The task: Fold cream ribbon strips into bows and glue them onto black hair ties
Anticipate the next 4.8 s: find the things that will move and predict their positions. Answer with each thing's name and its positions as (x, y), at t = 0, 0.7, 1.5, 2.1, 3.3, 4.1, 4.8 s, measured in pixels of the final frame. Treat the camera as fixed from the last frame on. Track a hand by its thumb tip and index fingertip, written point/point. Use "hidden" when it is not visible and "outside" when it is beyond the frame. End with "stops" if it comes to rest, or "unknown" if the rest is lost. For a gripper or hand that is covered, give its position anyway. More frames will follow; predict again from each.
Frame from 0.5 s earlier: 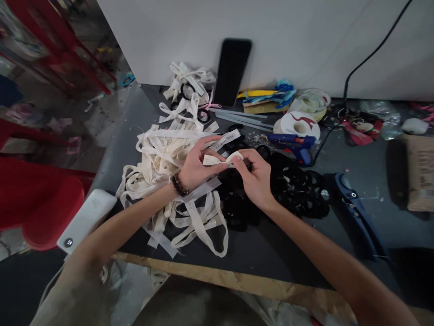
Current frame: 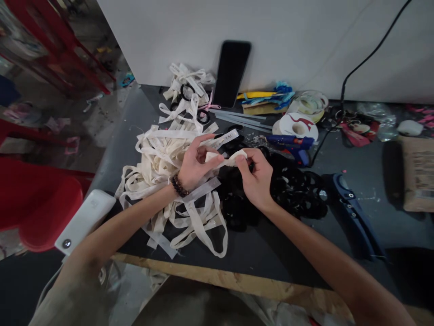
cream ribbon bow on black hair tie: (227, 160) (227, 159) (229, 163) (221, 165) (205, 103) (193, 74) (193, 74)
sheer white ribbon strip: (176, 134) (176, 134) (176, 134) (176, 134) hidden (217, 163) (217, 165)
left hand: (226, 158)/(216, 136) (225, 159)/(216, 135) (233, 192)/(226, 142) (225, 167)/(214, 136) (161, 144)/(171, 153) (201, 173)/(195, 175) (155, 155)/(152, 162)
right hand: (237, 153)/(233, 158) (226, 160)/(233, 147) (220, 162)/(234, 149) (223, 161)/(233, 146) (202, 93)/(212, 84) (226, 156)/(230, 163) (268, 169)/(278, 175)

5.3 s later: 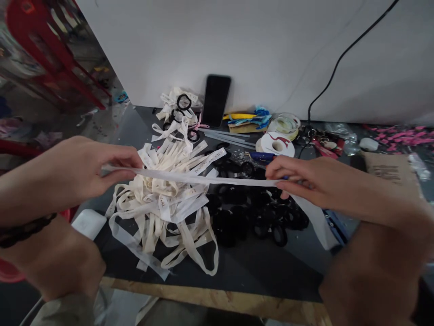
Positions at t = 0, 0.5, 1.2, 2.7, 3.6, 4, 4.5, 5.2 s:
sheer white ribbon strip: (207, 180) (206, 189) (207, 191) (212, 190) (207, 189) (203, 186) (205, 180) (208, 179)
left hand: (137, 169)/(131, 171) (167, 183)/(182, 176) (185, 183)/(193, 185) (198, 190)/(189, 193) (180, 183)/(172, 193) (156, 180)/(151, 193) (141, 170)/(136, 185) (151, 173)/(140, 185)
right hand: (268, 181)/(265, 183) (230, 190)/(219, 187) (217, 187)/(213, 192) (210, 189)/(209, 194) (224, 186)/(229, 198) (233, 187)/(238, 198) (243, 183)/(253, 193) (245, 179)/(260, 191)

